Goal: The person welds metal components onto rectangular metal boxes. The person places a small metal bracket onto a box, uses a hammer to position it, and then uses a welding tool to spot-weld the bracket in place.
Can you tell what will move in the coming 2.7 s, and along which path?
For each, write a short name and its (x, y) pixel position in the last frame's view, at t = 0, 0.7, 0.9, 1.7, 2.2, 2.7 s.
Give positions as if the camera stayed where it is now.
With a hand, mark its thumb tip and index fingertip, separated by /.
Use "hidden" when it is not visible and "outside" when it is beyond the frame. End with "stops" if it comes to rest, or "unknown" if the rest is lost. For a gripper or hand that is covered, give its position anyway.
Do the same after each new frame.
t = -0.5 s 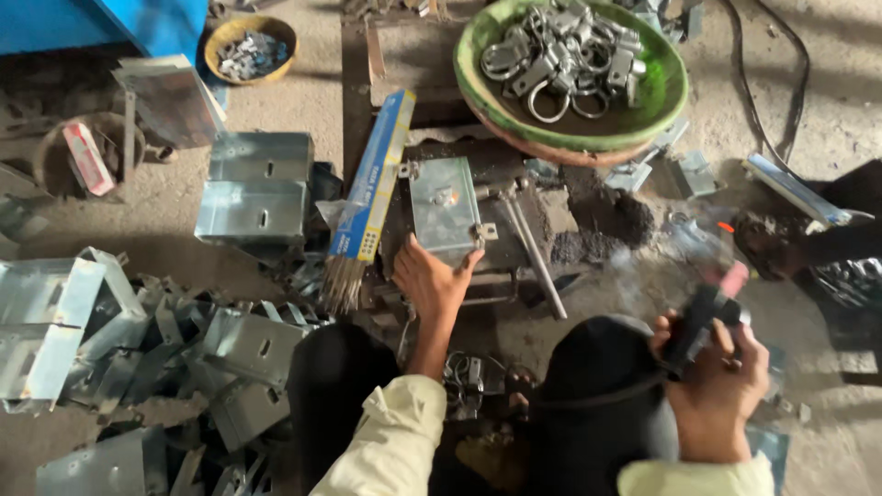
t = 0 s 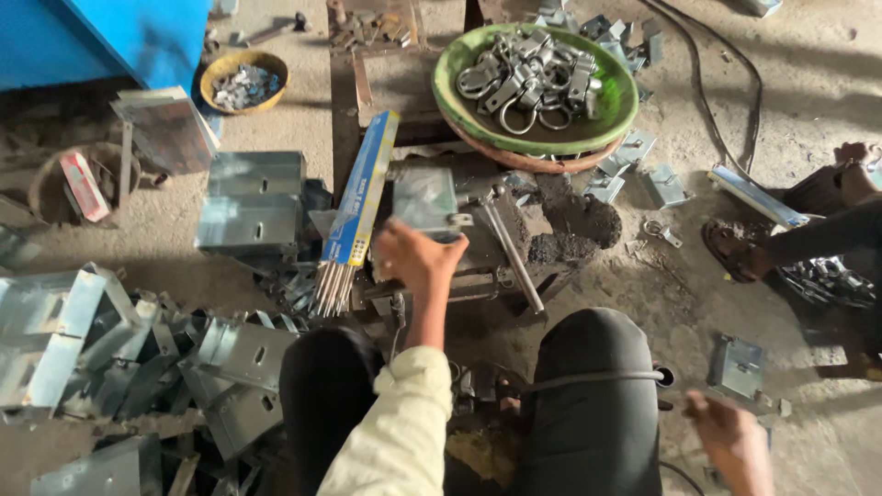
rectangular metal box with ring: (425, 201) (446, 274) (440, 279) (438, 269) (442, 269) (434, 255)
metal-handled hammer: (509, 248) (509, 248) (509, 248) (490, 259) (518, 264) (461, 299)
left hand: (456, 234)/(383, 224) (396, 318)/(468, 304) (398, 326)/(472, 317) (397, 321)/(468, 310) (401, 312)/(468, 312) (390, 302)/(461, 298)
right hand: (696, 394)/(694, 405) (468, 298)/(503, 266) (509, 265)/(530, 254) (491, 303)/(506, 310) (525, 336)/(536, 324) (488, 336)/(502, 311)

